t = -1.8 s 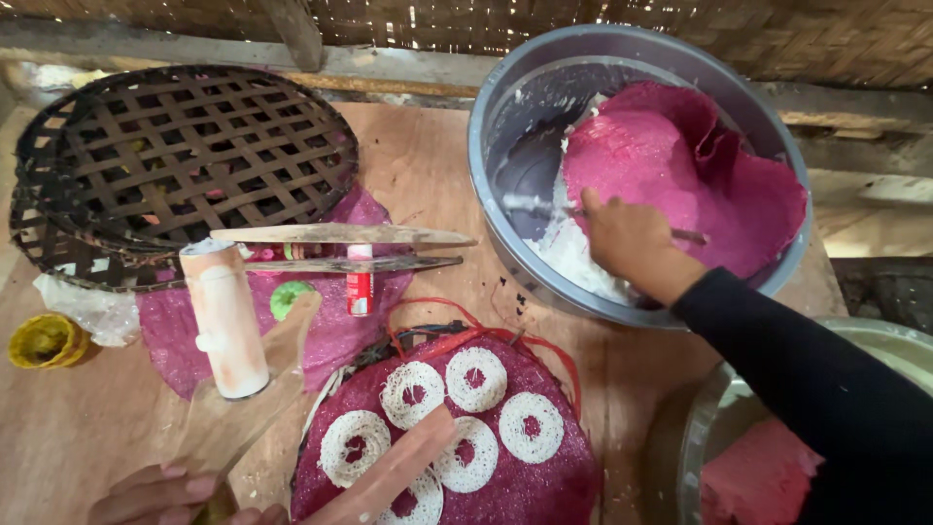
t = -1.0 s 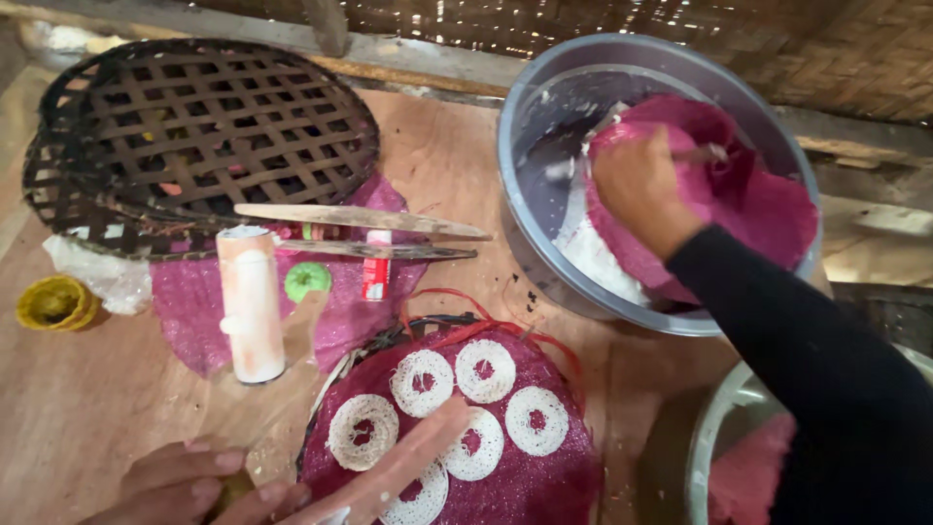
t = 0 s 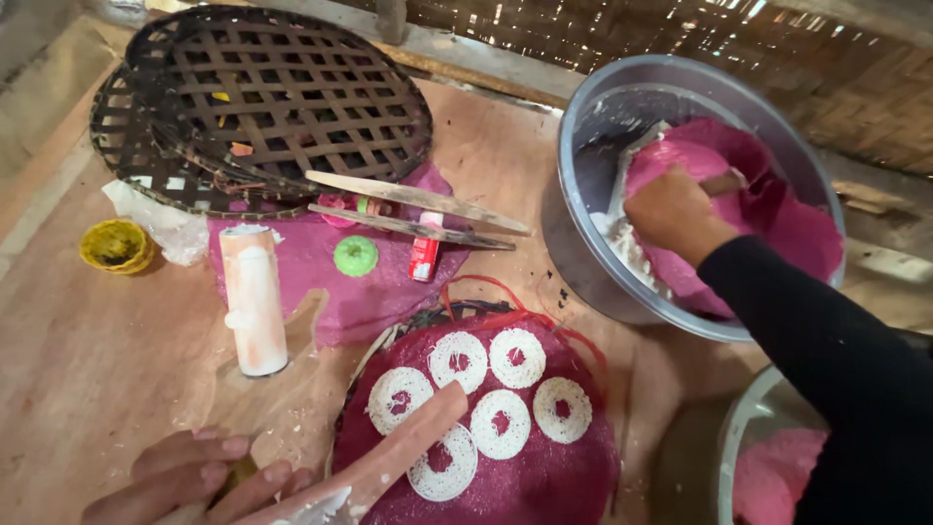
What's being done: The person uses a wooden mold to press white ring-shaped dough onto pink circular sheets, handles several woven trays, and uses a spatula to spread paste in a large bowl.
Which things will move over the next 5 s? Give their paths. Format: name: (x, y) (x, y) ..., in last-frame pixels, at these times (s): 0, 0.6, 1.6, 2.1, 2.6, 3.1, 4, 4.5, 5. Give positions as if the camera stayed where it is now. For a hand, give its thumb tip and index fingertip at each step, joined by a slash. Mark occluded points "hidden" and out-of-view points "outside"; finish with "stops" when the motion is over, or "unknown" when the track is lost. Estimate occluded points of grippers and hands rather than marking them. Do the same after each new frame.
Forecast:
wooden mold with brass barrel: (338, 496) (351, 515) (413, 398) (391, 423) (400, 397) (424, 362) (385, 389) (366, 355) (189, 406)
pale wooden plunger with crossbar handle: (262, 367) (351, 349) (391, 289) (368, 307) (363, 289) (402, 294) (291, 308) (286, 294) outside
long wooden spatula: (703, 190) (645, 268) (725, 252) (683, 245) (724, 211) (630, 423) (593, 496) (545, 497) (699, 317)
left hand: (255, 477)/(230, 455) (398, 466)/(367, 429) (440, 347)/(393, 320) (402, 371)/(358, 344) (416, 351)/(369, 321) (510, 379)/(454, 326) (421, 384)/(363, 344) (405, 360)/(327, 304) (239, 419)/(265, 369)
right hand: (644, 218)/(652, 215) (619, 261)/(620, 260) (708, 243)/(709, 234) (641, 255)/(639, 246) (723, 217)/(724, 210) (665, 440)/(642, 409) outside/(624, 511) (581, 506)/(584, 498) (585, 304)/(599, 270)

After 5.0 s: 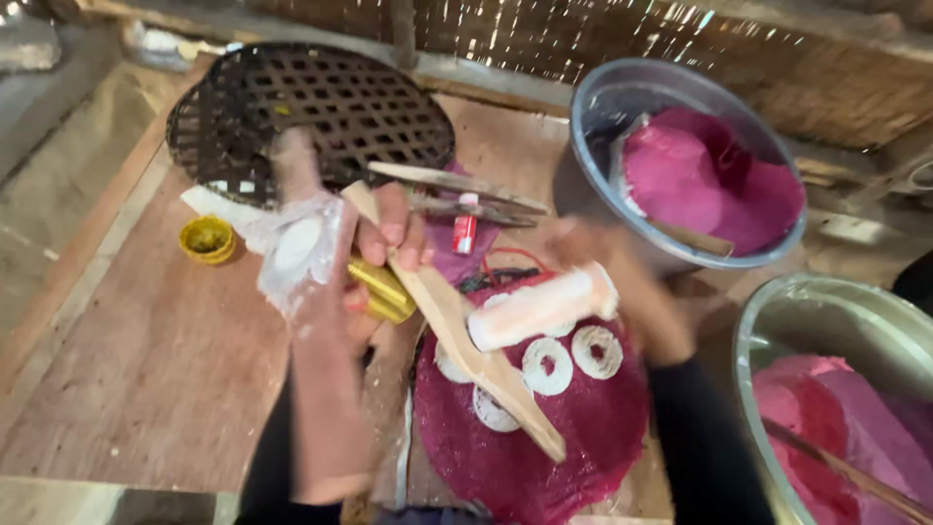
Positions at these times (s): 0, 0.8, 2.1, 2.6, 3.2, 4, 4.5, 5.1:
wooden mold with brass barrel: (313, 270) (501, 361) (575, 396) (519, 380) (515, 398) (500, 354) (460, 353) (457, 348)
pale wooden plunger with crossbar handle: (484, 357) (694, 398) (644, 392) (565, 384) (557, 393) (549, 319) (506, 324) (497, 316)
left hand: (353, 277)/(363, 247) (534, 396)/(524, 356) (477, 220)/(567, 232) (469, 262)/(490, 275) (453, 275)/(481, 288) (542, 386)/(536, 330) (501, 385)/(487, 321) (500, 380)/(485, 323)
right hand: (593, 228)/(601, 203) (665, 436)/(707, 354) (678, 448)/(629, 448) (609, 450)/(605, 451) (603, 449)/(620, 497) (539, 424)/(554, 381) (519, 390)/(511, 355) (502, 434)/(510, 382)

